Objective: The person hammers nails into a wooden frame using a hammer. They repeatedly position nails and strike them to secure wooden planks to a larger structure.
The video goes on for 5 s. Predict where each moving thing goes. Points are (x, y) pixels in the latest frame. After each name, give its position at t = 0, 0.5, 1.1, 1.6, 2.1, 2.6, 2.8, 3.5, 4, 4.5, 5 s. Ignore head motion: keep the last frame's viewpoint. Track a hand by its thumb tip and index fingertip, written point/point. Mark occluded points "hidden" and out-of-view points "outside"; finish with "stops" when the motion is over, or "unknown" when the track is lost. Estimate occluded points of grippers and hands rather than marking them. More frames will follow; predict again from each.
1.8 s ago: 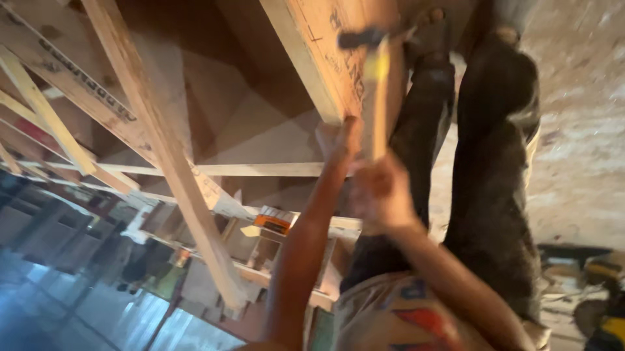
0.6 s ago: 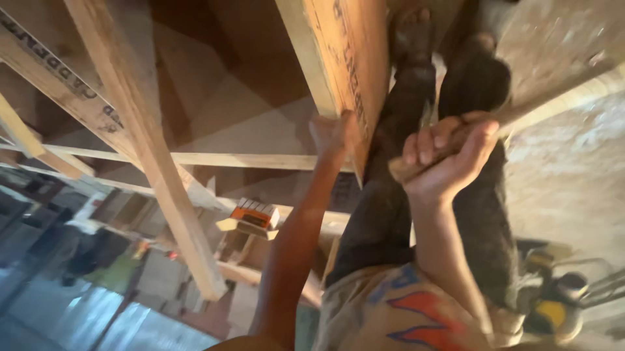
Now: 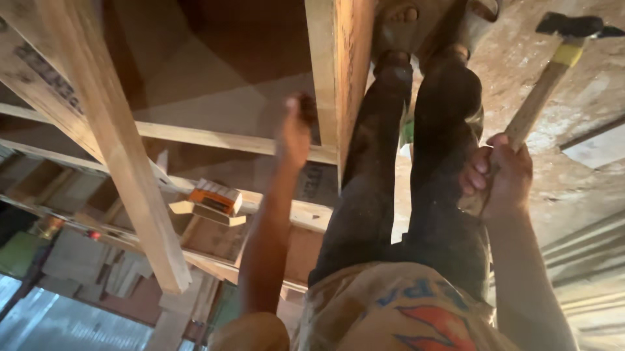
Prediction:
hammer with wooden handle and yellow tape: (529, 109) (489, 112) (449, 142) (455, 156) (506, 173) (493, 171) (505, 173) (389, 155) (401, 148) (449, 158) (418, 167)
small bunch of nails: hidden (307, 140) (314, 140) (320, 160) hidden hidden hidden hidden hidden hidden hidden
thin metal nail: hidden hidden hidden hidden (342, 178) (360, 180) (368, 159) (354, 95) (353, 98) (336, 94) (336, 94)
left hand: (303, 103)/(307, 94) (295, 139)/(297, 124) (303, 142)/(313, 120) (309, 157)/(311, 153) (335, 167)/(330, 162) (356, 182)/(355, 176) (365, 167)/(363, 163) (344, 95)/(356, 82) (347, 97)/(352, 90) (350, 120)/(321, 108) (342, 109)/(321, 121)
right hand: (497, 141)/(492, 146) (471, 143)/(470, 149) (432, 163)/(432, 169) (440, 175)/(439, 181) (481, 189)/(481, 194) (473, 193)/(475, 199) (481, 196)/(483, 203) (382, 194)/(378, 194) (383, 191)/(380, 196) (415, 193)/(408, 190) (416, 194)/(397, 192)

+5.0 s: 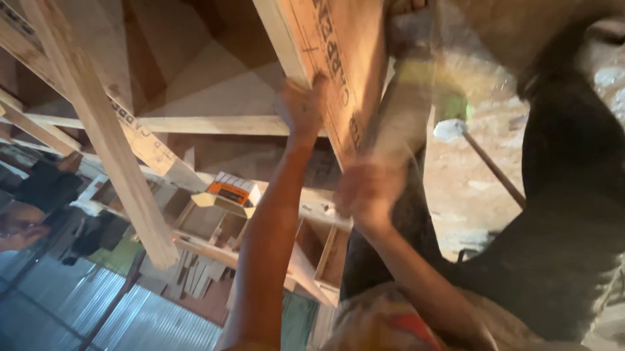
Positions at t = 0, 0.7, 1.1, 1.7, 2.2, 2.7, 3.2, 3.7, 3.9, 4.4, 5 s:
hammer with wooden handle and yellow tape: (402, 122) (383, 129) (450, 154) (447, 101) (483, 101) (484, 119) (495, 126) (439, 127) (389, 146) (363, 164) (411, 155)
thin metal nail: hidden hidden hidden hidden hidden hidden (325, 130) (328, 118) (329, 114) (332, 104) (326, 103)
left hand: (325, 75)/(307, 92) (328, 78)/(308, 86) (327, 77)/(305, 91) (327, 77)/(305, 85) (298, 83)/(292, 76) (293, 126)/(297, 109) (307, 138)/(313, 131) (324, 103)/(334, 97) (323, 104)/(340, 96) (327, 102)/(335, 86) (310, 71)/(285, 56)
right hand: (403, 157)/(380, 156) (386, 157)/(368, 165) (407, 160)/(374, 171) (399, 152)/(386, 149) (448, 137)/(439, 147) (463, 149)/(457, 155) (468, 153)/(466, 161) (410, 161)/(413, 168) (370, 181)/(373, 183) (359, 198)/(359, 202) (388, 197)/(384, 200)

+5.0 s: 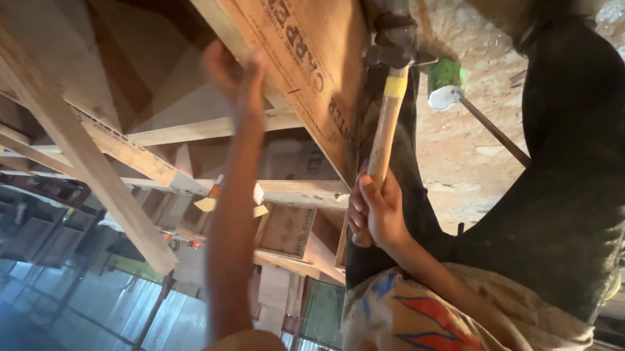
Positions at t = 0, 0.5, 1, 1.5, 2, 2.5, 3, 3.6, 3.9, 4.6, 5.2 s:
hammer with wooden handle and yellow tape: (385, 135) (361, 143) (458, 144) (340, 147) (399, 128) (362, 143) (359, 147) (298, 148) (303, 11) outside (158, 33)
left hand: (267, 62)/(241, 50) (267, 44)/(267, 51) (267, 40)/(264, 43) (265, 42)/(261, 38) (241, 49)/(255, 33) (223, 57)/(236, 34) (254, 53)/(267, 38) (216, 32)/(227, 22) (206, 90)/(207, 74) (220, 119)/(217, 115) (238, 108)/(229, 104)
right hand: (366, 182)/(364, 185) (345, 189)/(344, 190) (373, 179)/(363, 185) (345, 179)/(344, 191) (368, 176)/(365, 175) (348, 183)/(347, 185) (325, 182)/(326, 187) (303, 186)/(303, 195) (323, 80)/(327, 103) (127, 73)/(156, 63) (149, 72)/(159, 57)

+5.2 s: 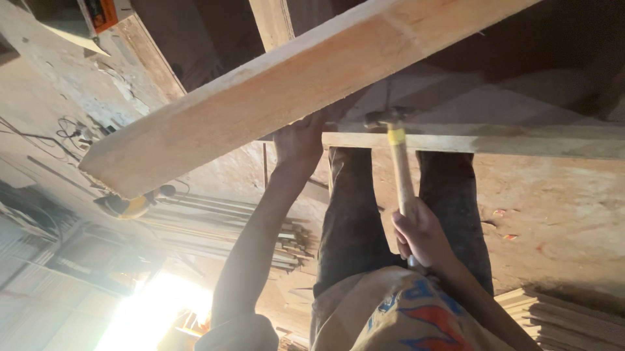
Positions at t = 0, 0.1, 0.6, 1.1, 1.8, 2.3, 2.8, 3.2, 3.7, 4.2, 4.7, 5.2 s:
hammer with wooden handle and yellow tape: (402, 177) (397, 176) (379, 170) (430, 144) (404, 154) (502, 165) (349, 181) (402, 196) (359, 173) (450, 143) (455, 193) (354, 186)
left hand: (322, 126)/(323, 113) (321, 125)/(326, 108) (325, 124)/(326, 114) (328, 138)/(325, 117) (308, 119)/(297, 93) (309, 118)/(300, 93) (314, 119)/(307, 95) (315, 118)/(307, 95) (313, 120)/(306, 97) (311, 119)/(304, 96) (308, 117)/(299, 96) (295, 110)/(282, 91)
right hand: (395, 216)/(398, 219) (391, 211)/(395, 215) (381, 200)/(388, 205) (399, 189)/(400, 195) (393, 193)/(394, 201) (408, 195)/(392, 203) (355, 204)/(358, 210) (372, 203)/(369, 212) (367, 209)/(358, 215) (388, 194)/(382, 208) (368, 203)/(363, 212) (343, 210)/(346, 218)

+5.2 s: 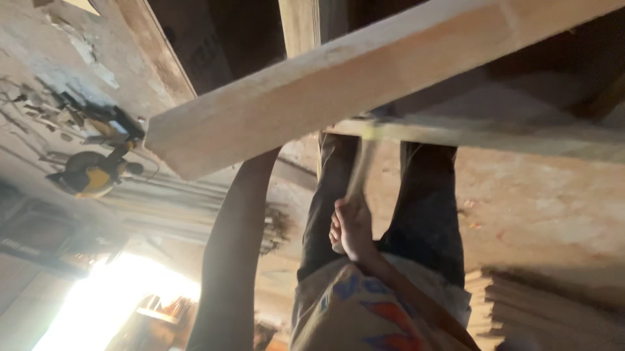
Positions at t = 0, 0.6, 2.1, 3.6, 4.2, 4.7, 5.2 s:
hammer with wooden handle and yellow tape: (359, 171) (375, 155) (458, 135) (420, 156) (361, 168) (346, 173) (350, 178)
left hand: (303, 87)/(291, 66) (286, 19)/(261, 5) (296, 21)/(288, 25) (260, 20)/(277, 26) outside/(282, 25) outside/(287, 16) outside/(292, 10)
right hand: (349, 195)/(350, 204) (370, 167)/(371, 171) (404, 160)/(394, 170) (409, 161)/(403, 172) (358, 160)/(357, 164) (336, 175)/(336, 181) (349, 170)/(349, 179)

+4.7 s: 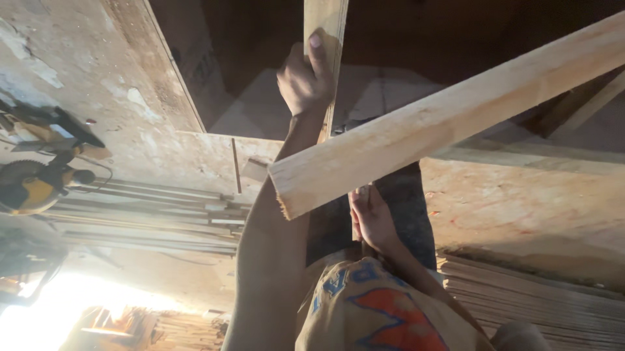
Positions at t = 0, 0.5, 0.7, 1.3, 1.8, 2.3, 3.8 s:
hammer with wooden handle and yellow tape: (361, 192) (365, 196) (413, 174) (498, 185) (429, 190) (473, 184) (469, 178)
left hand: (317, 37)/(314, 50) (323, 39)/(318, 45) (322, 37)/(317, 47) (318, 40)/(311, 52) (318, 40)/(311, 49) (321, 37)/(311, 37) (315, 52)/(307, 40)
right hand: (353, 194)/(351, 199) (365, 190)/(363, 197) (395, 188)/(389, 189) (399, 195)/(386, 194) (395, 201)/(394, 198) (388, 194)/(382, 202) (427, 202)/(429, 204)

